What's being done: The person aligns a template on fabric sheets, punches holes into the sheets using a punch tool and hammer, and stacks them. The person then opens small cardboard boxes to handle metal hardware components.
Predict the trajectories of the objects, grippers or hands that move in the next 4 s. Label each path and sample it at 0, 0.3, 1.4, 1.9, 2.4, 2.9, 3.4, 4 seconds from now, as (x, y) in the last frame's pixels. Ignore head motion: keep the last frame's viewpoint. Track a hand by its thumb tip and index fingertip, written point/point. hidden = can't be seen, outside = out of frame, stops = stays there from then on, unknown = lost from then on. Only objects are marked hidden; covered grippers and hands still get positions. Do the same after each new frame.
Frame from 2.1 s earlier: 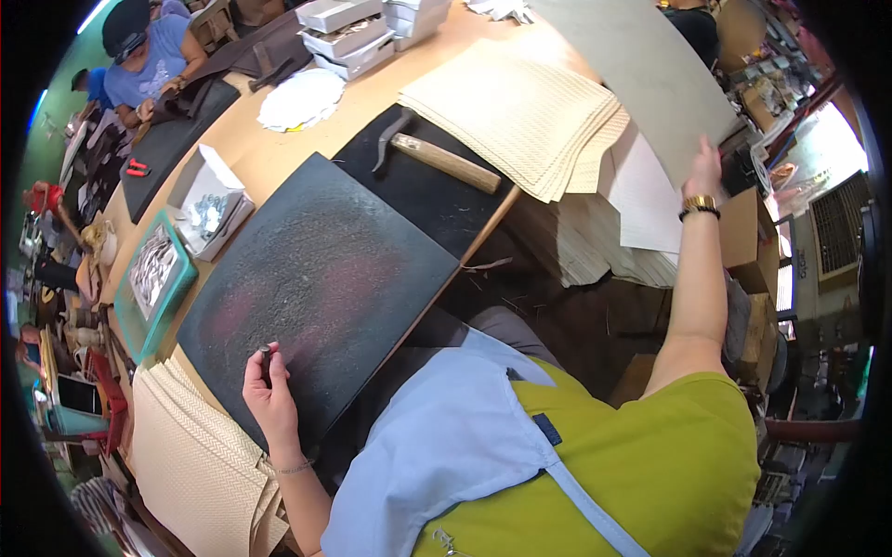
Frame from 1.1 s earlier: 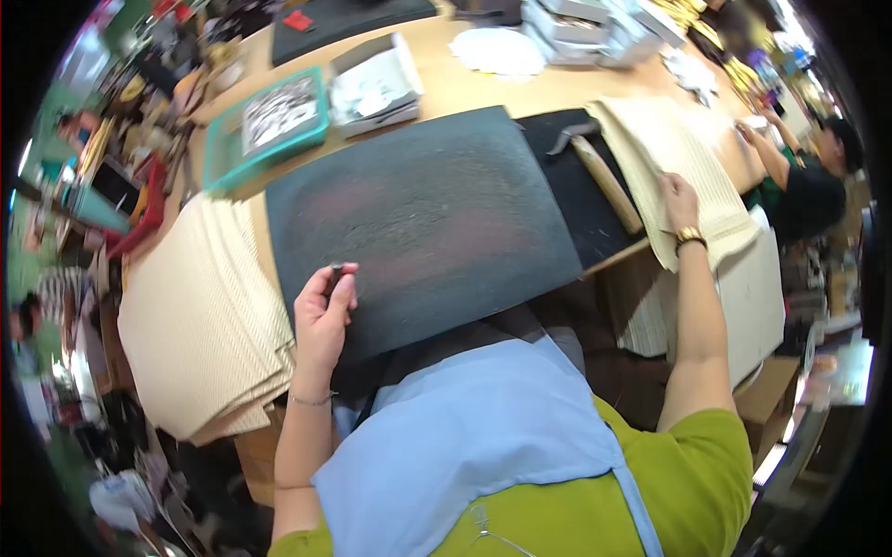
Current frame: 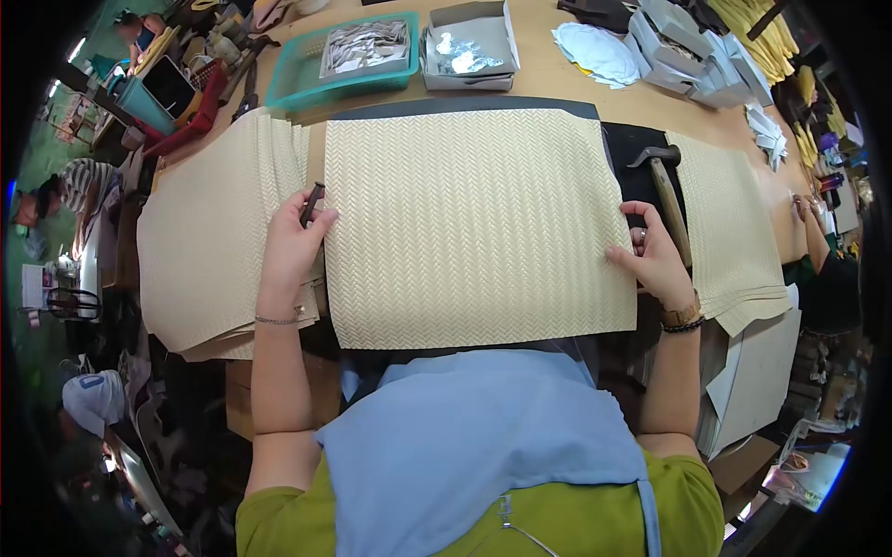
metal punch tool: (312, 203) (314, 205) (434, 119) (428, 119) (418, 113) (418, 114) (418, 115) (426, 86)
left hand: (333, 211)/(329, 197) (333, 208)/(329, 199) (445, 127)/(433, 118) (438, 123)/(430, 120) (432, 116)/(423, 117) (434, 117)/(425, 118) (433, 118)/(425, 118) (430, 98)/(428, 89)
right hand: (610, 250)/(620, 214) (603, 164)/(608, 152) (518, 132)/(513, 112) (516, 132)/(514, 110) (517, 132)/(516, 109) (517, 132)/(516, 109) (516, 132)/(517, 109) (517, 132)/(519, 116)

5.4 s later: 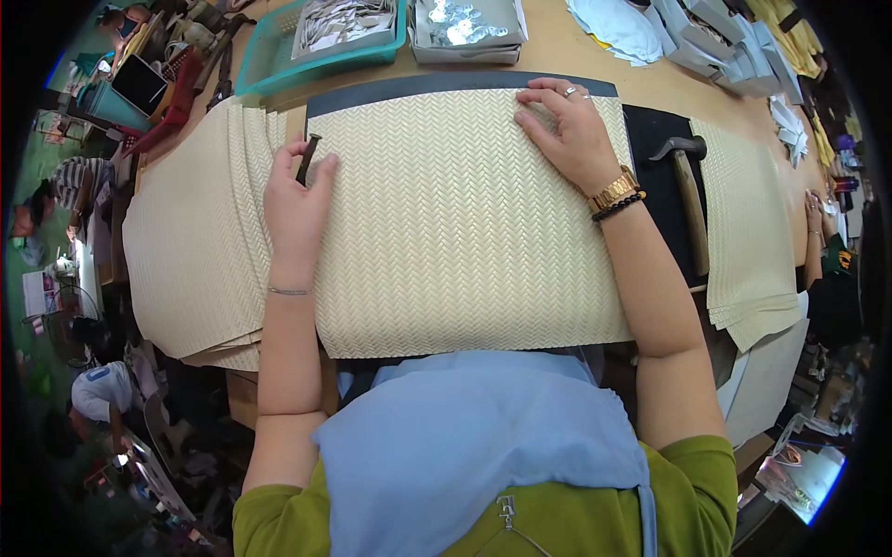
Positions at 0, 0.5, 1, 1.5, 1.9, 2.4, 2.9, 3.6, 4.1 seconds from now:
cardboard pattern template: (764, 386) (757, 391) (762, 379) (843, 348) (548, 263) (454, 231) (451, 226) (473, 228) (480, 221)
metal punch tool: (307, 157) (311, 157) (310, 183) (269, 205) (301, 204) (293, 208) (309, 197) stops
cream woven fabric sheet: (470, 223) (466, 233) (503, 233) (303, 324) stops
left hand: (335, 156)/(311, 147) (336, 159)/(311, 143) (333, 180)/(321, 165) (306, 196)/(301, 195) (287, 165)/(331, 163) (322, 213)/(306, 198) (342, 207)/(311, 176) stops
right hand: (523, 117)/(527, 100) (799, 353)/(808, 357) (742, 417)/(735, 435) (838, 417)/(837, 410) (723, 108)/(707, 106) (584, 140)/(605, 97) (592, 175)/(610, 128) (586, 168)/(613, 127) (587, 168)/(615, 127)

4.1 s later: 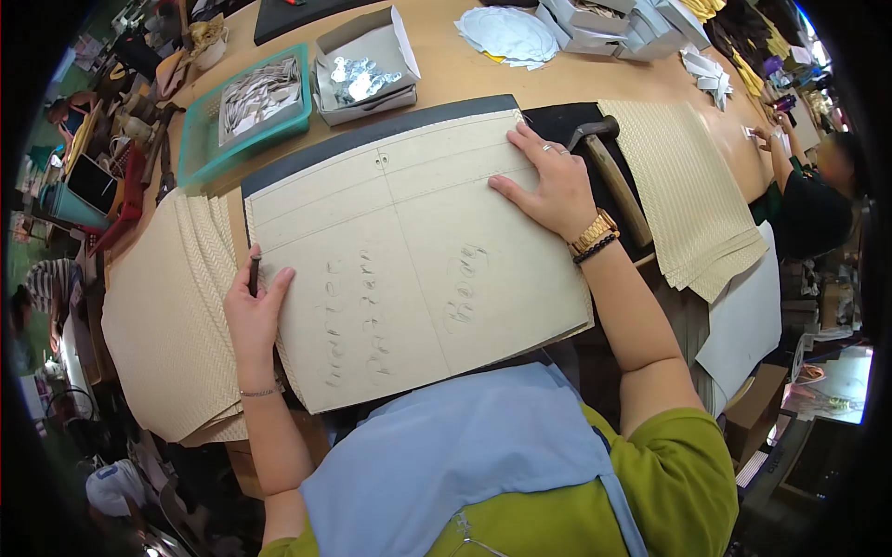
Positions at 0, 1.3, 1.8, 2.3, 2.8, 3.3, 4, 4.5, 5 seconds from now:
cardboard pattern template: (411, 258) (392, 266) (413, 261) (413, 263) (414, 262) (409, 267) stops
metal punch tool: (254, 274) (253, 198) (278, 174) (278, 177) (279, 177) (277, 131) (363, 140) stops
left hand: (289, 272)/(259, 247) (278, 218)/(257, 194) (297, 204)/(284, 172) (297, 206)/(284, 173) (298, 206)/(284, 172) (293, 148)/(292, 137) (372, 133)/(355, 127) (377, 138)/(357, 129) (383, 142)/(369, 137)
right hand: (496, 182)/(514, 136) (495, 179)/(506, 132) (495, 167)/(512, 131) (496, 140)/(504, 120) (481, 146)/(480, 132) (403, 193)/(396, 151) (404, 196)/(396, 151) (404, 195)/(396, 151) (438, 181)/(432, 130)

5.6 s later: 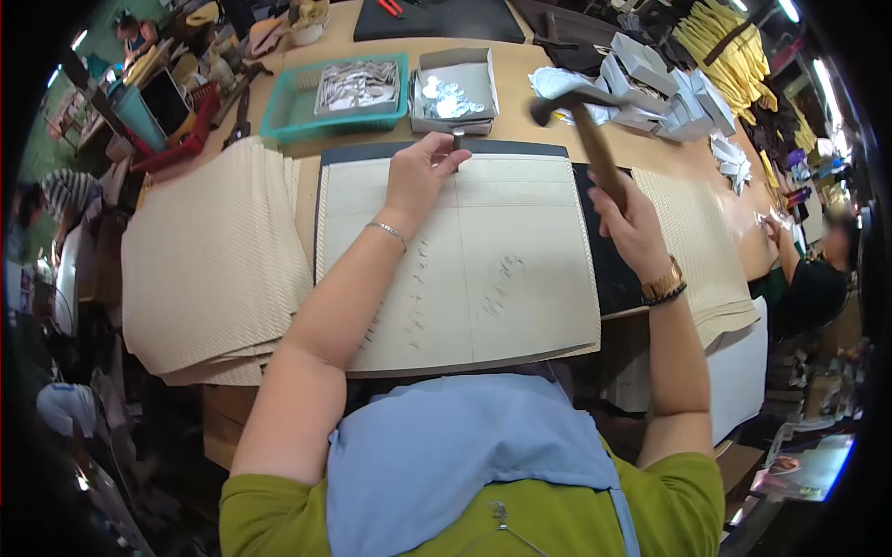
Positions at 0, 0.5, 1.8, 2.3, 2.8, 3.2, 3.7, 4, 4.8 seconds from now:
cardboard pattern template: (460, 262) (460, 262) (460, 261) (565, 193) (658, 208) (656, 218) (656, 218) (656, 218) (669, 227)
metal punch tool: (457, 143) (457, 144) (335, 247) (330, 244) (328, 239) (328, 244) (292, 240) (256, 234) (174, 220)
wooden-handled hammer: (595, 150) (653, 59) (632, 224) stops
cream woven fabric sheet: (322, 223) (322, 223) (322, 223) (438, 306) (459, 262) (459, 266) (439, 259) (240, 255) (204, 256)
left hand: (467, 154)/(454, 149) (469, 154)/(456, 149) (348, 250)/(331, 239) (349, 249)/(331, 229) (350, 248)/(332, 234) (354, 256)/(332, 237) (312, 240)/(305, 220) (100, 249)/(98, 234) (187, 210)/(187, 204)
right hand: (591, 193)/(593, 187) (623, 100)/(614, 67) (571, 266)/(579, 233) (695, 247)/(690, 229) (723, 267)/(742, 267) (750, 415)/(594, 534) (709, 336)/(439, 505) (644, 267)/(530, 250) (704, 275)/(719, 280)

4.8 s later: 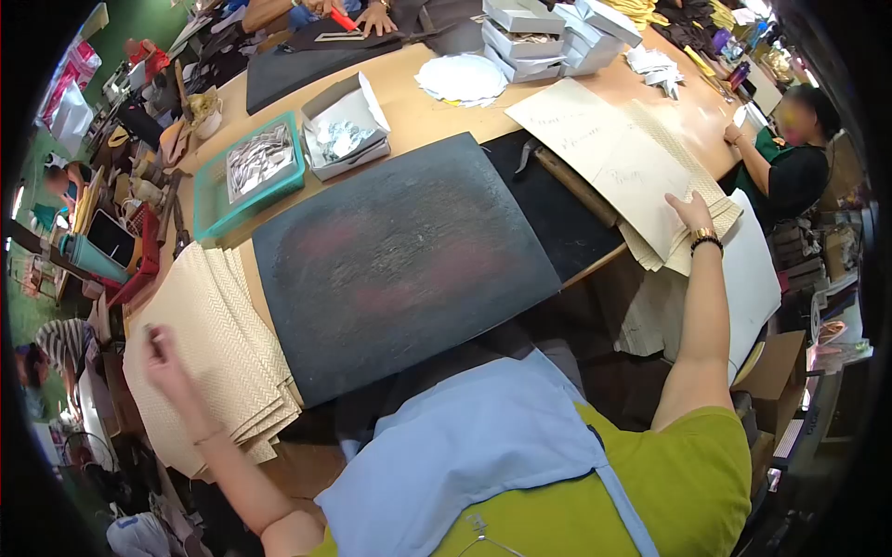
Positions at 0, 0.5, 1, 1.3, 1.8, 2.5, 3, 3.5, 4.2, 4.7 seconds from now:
cardboard pattern template: (613, 160) (681, 144) (760, 278) (747, 270) stops
metal punch tool: (153, 343) (341, 305) (347, 305) (351, 307) (348, 303) (301, 339) (271, 329) (268, 326) (258, 322) (274, 198)
cream woven fabric sheet: (690, 188) (690, 188) (690, 188) (690, 188) (630, 140) (389, 271) (384, 274) (392, 275) (401, 274) (401, 274)
left hand: (160, 330)/(159, 324) (359, 301)/(355, 299) (364, 301)/(361, 299) (367, 301)/(362, 300) (362, 300)/(356, 297) (322, 335)/(311, 320) (283, 322)/(272, 313) (281, 319)/(269, 311) (256, 322)/(266, 314) (268, 190)/(270, 177)
right hand: (667, 193)/(686, 191) (763, 204)/(763, 199) (767, 325)/(782, 344) (621, 231)/(632, 195) (654, 164)/(656, 166) (518, 216)/(523, 195) (520, 230)/(523, 213) (516, 220)/(521, 211) (563, 193)/(572, 173) (566, 192)/(575, 170)

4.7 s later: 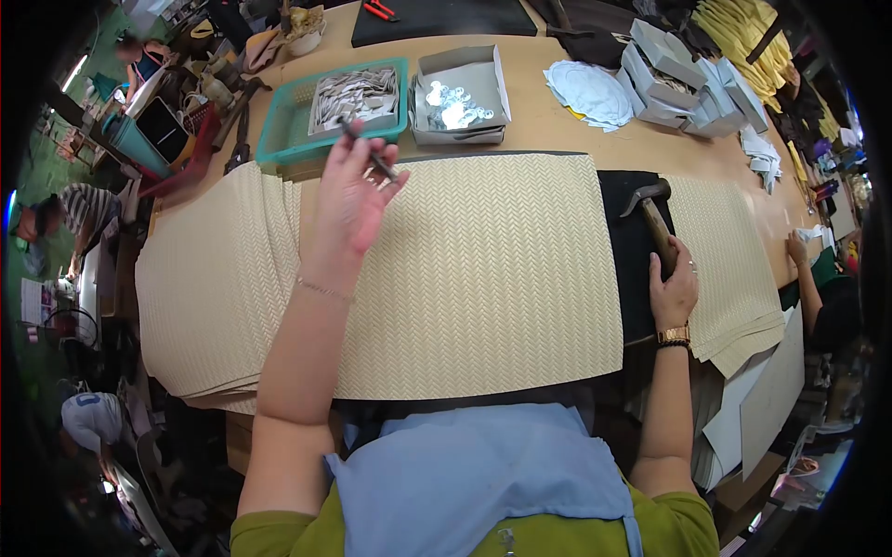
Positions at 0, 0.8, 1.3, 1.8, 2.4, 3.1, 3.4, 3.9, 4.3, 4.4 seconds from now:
metal punch tool: (368, 150) (427, 160) (434, 166) (441, 132) (455, 151) (465, 153) (467, 151) (462, 155) (323, 205) (318, 243)
wooden-handled hammer: (658, 230) (659, 230) (660, 230) (660, 230) (658, 229) (660, 224) (632, 158) (552, 144) (649, 248) (649, 248)
left hand: (365, 139)/(371, 125) (431, 171)/(427, 162) (434, 174)/(432, 164) (440, 145)/(445, 132) (457, 154)/(457, 138) (461, 160)/(463, 145) (464, 160)/(464, 145) (461, 156)/(461, 150) (348, 204)/(330, 199) (342, 239)/(318, 236)
right hand: (658, 256)/(674, 238) (658, 255)/(673, 236) (656, 255)/(673, 236) (656, 254)/(673, 236) (656, 253)/(673, 235) (668, 247)/(676, 229) (631, 195)/(634, 172) (572, 190)/(581, 174) (673, 265)/(683, 247) (679, 266)/(693, 246)

